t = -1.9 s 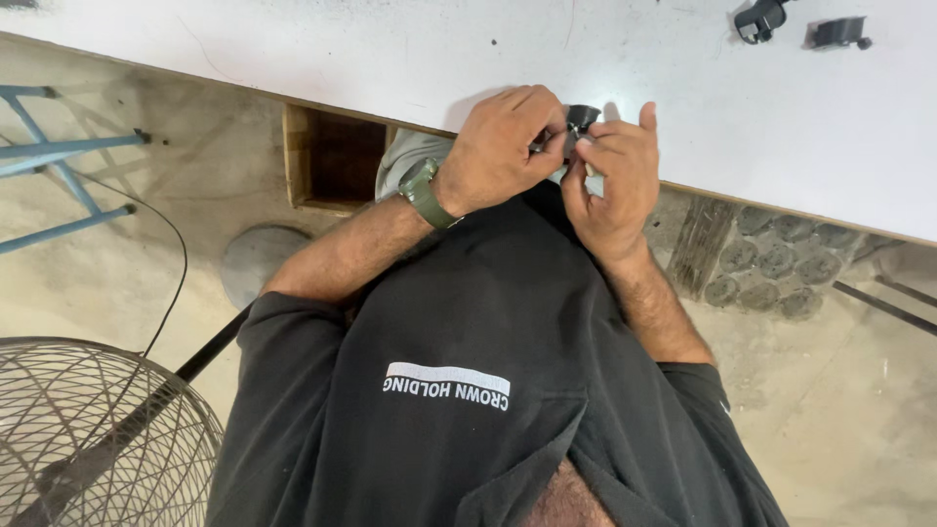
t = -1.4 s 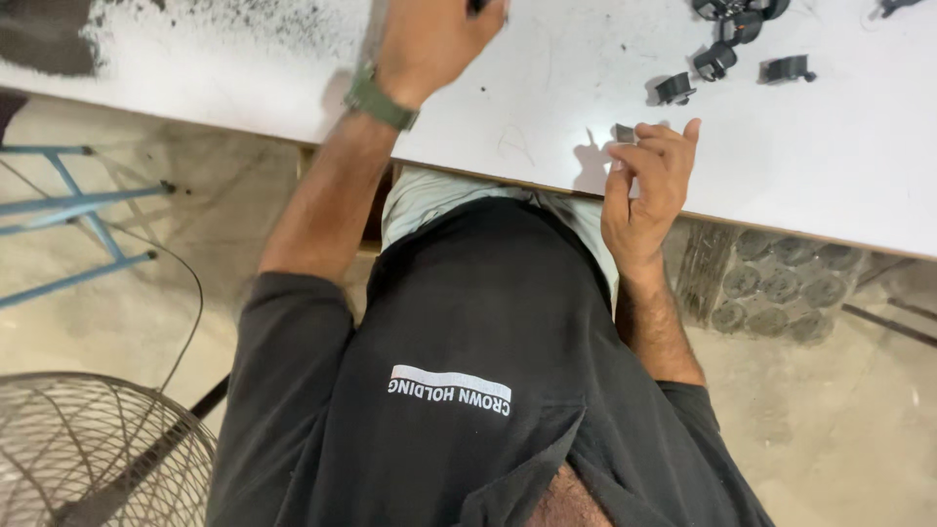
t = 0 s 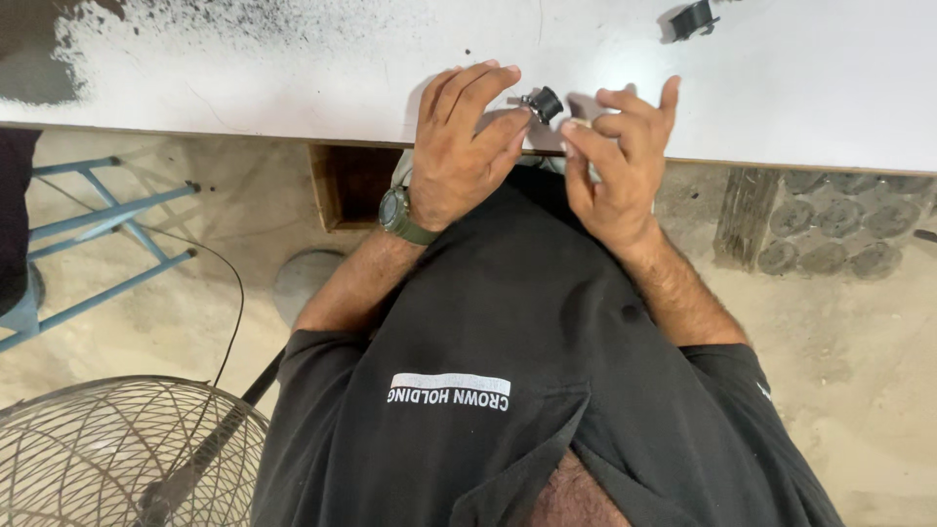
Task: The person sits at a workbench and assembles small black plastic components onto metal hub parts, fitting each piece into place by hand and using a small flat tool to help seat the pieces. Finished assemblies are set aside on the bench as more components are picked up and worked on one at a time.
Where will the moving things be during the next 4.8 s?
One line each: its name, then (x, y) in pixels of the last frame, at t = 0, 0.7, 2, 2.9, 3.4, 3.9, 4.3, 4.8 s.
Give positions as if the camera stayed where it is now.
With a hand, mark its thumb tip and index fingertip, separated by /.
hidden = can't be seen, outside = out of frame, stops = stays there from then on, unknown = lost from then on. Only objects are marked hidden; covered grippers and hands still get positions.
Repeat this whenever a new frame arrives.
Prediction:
small flat blade tool: (578, 117) (564, 148) (549, 120) (562, 70) (552, 81) (570, 109) (552, 138) (552, 143)
left hand: (520, 127)/(522, 113) (522, 133)/(524, 123) (520, 121)/(520, 114) (507, 113)/(508, 101) (512, 119)/(513, 106) (508, 122)/(503, 113) (515, 123)/(511, 112) (514, 118)/(510, 106)
right hand: (568, 136)/(570, 127) (554, 138)/(557, 133) (550, 128)/(548, 124) (542, 125)/(555, 100) (536, 135)/(550, 110) (552, 135)/(560, 125) (545, 139)/(553, 131) (545, 141)/(551, 132)

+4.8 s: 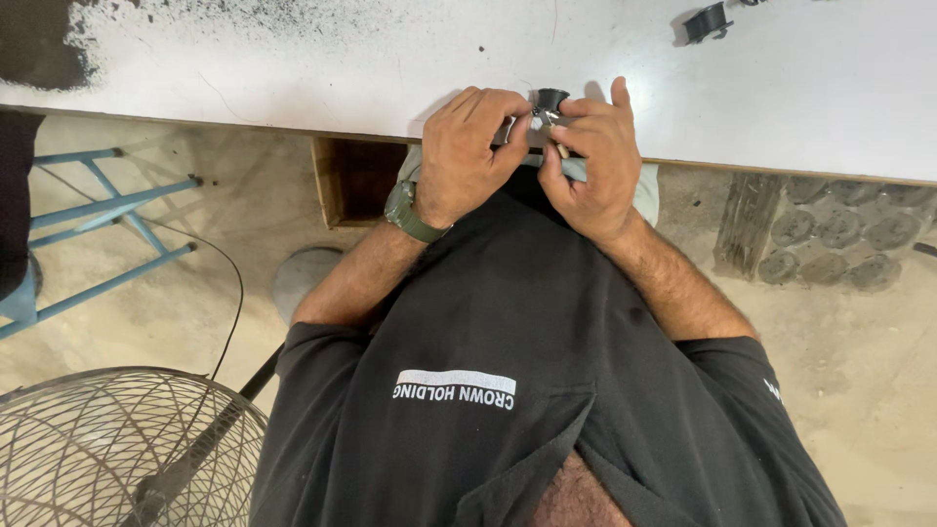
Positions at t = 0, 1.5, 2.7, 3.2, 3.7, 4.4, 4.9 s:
small flat blade tool: (559, 145) hidden (588, 39) (581, 40) (593, 34) (594, 56) (622, 73)
small black plastic bobbin: (550, 102) outside hidden hidden hidden hidden hidden
left hand: (523, 119)/(520, 107) (348, 90)/(343, 82) outside outside outside (349, 18)/outside (334, 48)/outside
right hand: (552, 143)/(559, 134) outside (587, 58)/(594, 52) (585, 50)/(587, 43) (596, 48)/(597, 41) (595, 74)/(603, 69) (620, 94)/(649, 71)

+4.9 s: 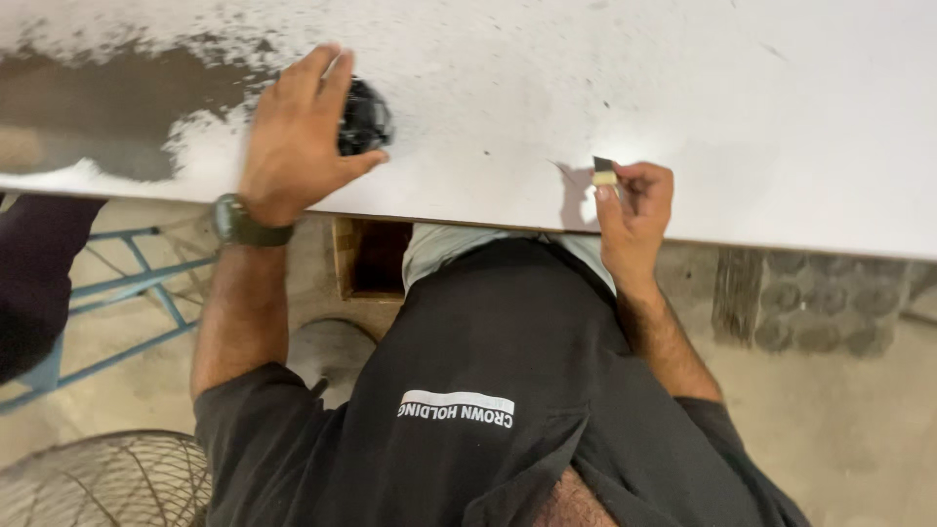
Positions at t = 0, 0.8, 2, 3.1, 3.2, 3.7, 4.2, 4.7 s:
small flat blade tool: (603, 173) (590, 178) (560, 189) (570, 182) (568, 177) (569, 179) (564, 191) (557, 194)
black stator with metal hub: (351, 117) (535, 165) (531, 174) (530, 173) (528, 172) (530, 174) (540, 178) (538, 178)
left hand: (376, 157)/(342, 57) (539, 179)/(551, 159) (533, 179)/(527, 172) (529, 175)/(516, 155) (533, 170)/(523, 148) (521, 162)/(525, 149) (520, 166)/(528, 149) (511, 178)/(512, 165)
right hand: (603, 188)/(624, 171) (589, 191)/(607, 178) (555, 188)/(561, 180) (565, 181)/(574, 171) (562, 179)/(570, 170) (559, 177)/(567, 168) (557, 187)/(563, 181) (548, 189)/(554, 183)

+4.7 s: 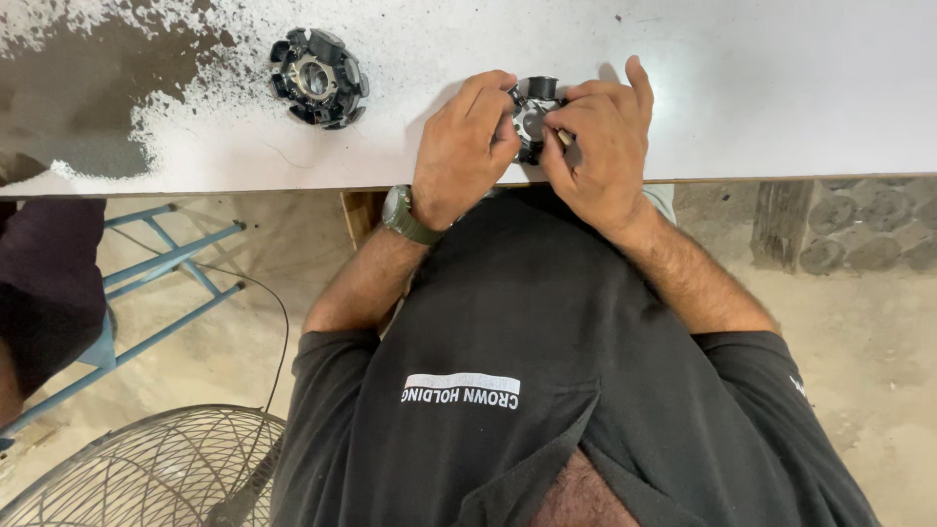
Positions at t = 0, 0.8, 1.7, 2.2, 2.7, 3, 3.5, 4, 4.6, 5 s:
small flat blade tool: (559, 135) (662, 58) (563, 130) (560, 128) (559, 129) (563, 129) (559, 132) (562, 132) (572, 121) (575, 115)
black stator with metal hub: (534, 120) (619, 67) (716, 23) stops
black stator with metal hub: (315, 78) (315, 75) (523, 112) stops
left hand: (505, 121)/(504, 107) (381, 93)/(290, 9) (532, 117)/(522, 98) (521, 113)/(519, 100) (532, 117)/(526, 105) (524, 115)/(516, 111) (529, 118)/(519, 114) (531, 115)/(521, 113) (521, 110)/(509, 96) (508, 112)/(512, 94)
right hand: (549, 129)/(554, 123) (661, 63)/(662, 43) (559, 129)/(567, 117) (558, 123)/(555, 111) (551, 123)/(556, 115) (553, 127)/(560, 117) (558, 124)/(554, 117) (556, 125)/(555, 118) (561, 118)/(566, 108) (562, 114)/(567, 104)

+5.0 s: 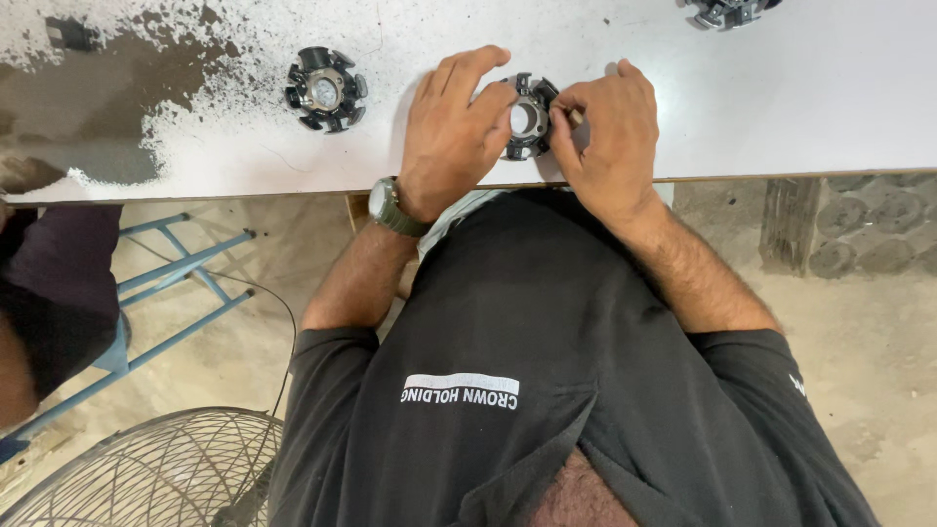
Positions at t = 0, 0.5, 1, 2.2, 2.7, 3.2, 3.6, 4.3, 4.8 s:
small flat blade tool: (572, 116) (558, 137) (556, 135) (550, 127) (703, 56) (614, 102) (544, 124) stops
black stator with metal hub: (521, 117) (532, 125) (534, 122) (534, 122) (673, 61) (694, 46) stops
black stator with metal hub: (325, 91) (325, 91) (325, 91) (325, 91) (342, 80) (498, 112) (507, 109) stops
left hand: (506, 113)/(509, 95) (513, 115)/(517, 97) (512, 120)/(514, 102) (510, 128)/(511, 115) (397, 86)/(302, 24) (512, 129)/(507, 97) (506, 113)/(501, 98) (511, 115)/(500, 113) (511, 113)/(504, 109)
right hand: (560, 115)/(564, 104) (547, 135)/(551, 125) (550, 132)/(554, 127) (548, 124)/(544, 121) (705, 72)/(706, 60) (615, 115)/(629, 101) (536, 120)/(538, 109) (540, 124)/(543, 111) (549, 124)/(542, 116)

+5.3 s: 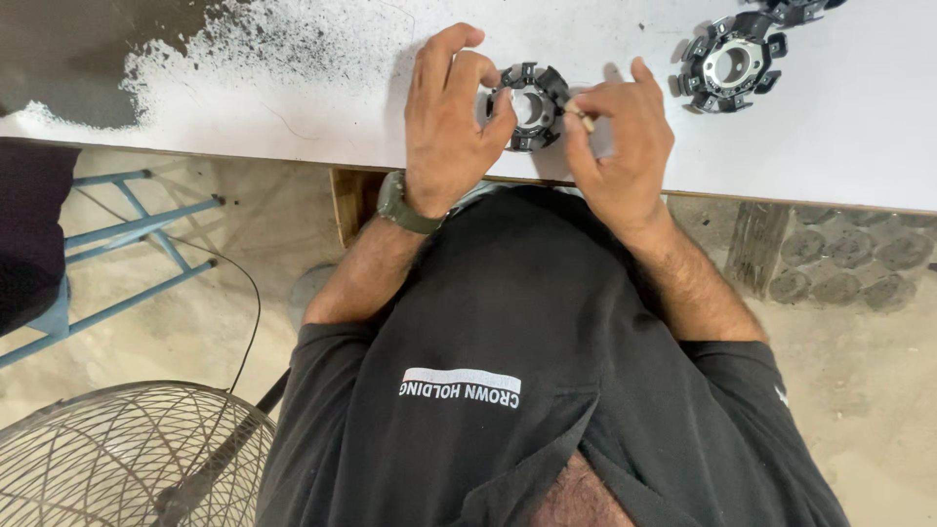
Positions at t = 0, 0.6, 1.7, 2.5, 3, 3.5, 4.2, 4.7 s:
small flat blade tool: (580, 114) (571, 108) (565, 120) (643, 115) (765, 63) (793, 58) (591, 126) (578, 126)
black stator with metal hub: (527, 107) (526, 107) (543, 113) (614, 109) (744, 66) stops
black stator with metal hub: hidden hidden hidden hidden outside outside (543, 104) (544, 104)
left hand: (502, 100)/(489, 87) (517, 105)/(506, 81) (515, 107)/(517, 92) unknown
right hand: (574, 114)/(584, 103) (566, 108)/(573, 99) (554, 119)/(559, 108) (629, 106)/(635, 101) (760, 71)/(773, 65) (784, 75)/(809, 68) (590, 131)/(602, 120) (574, 120)/(577, 107)

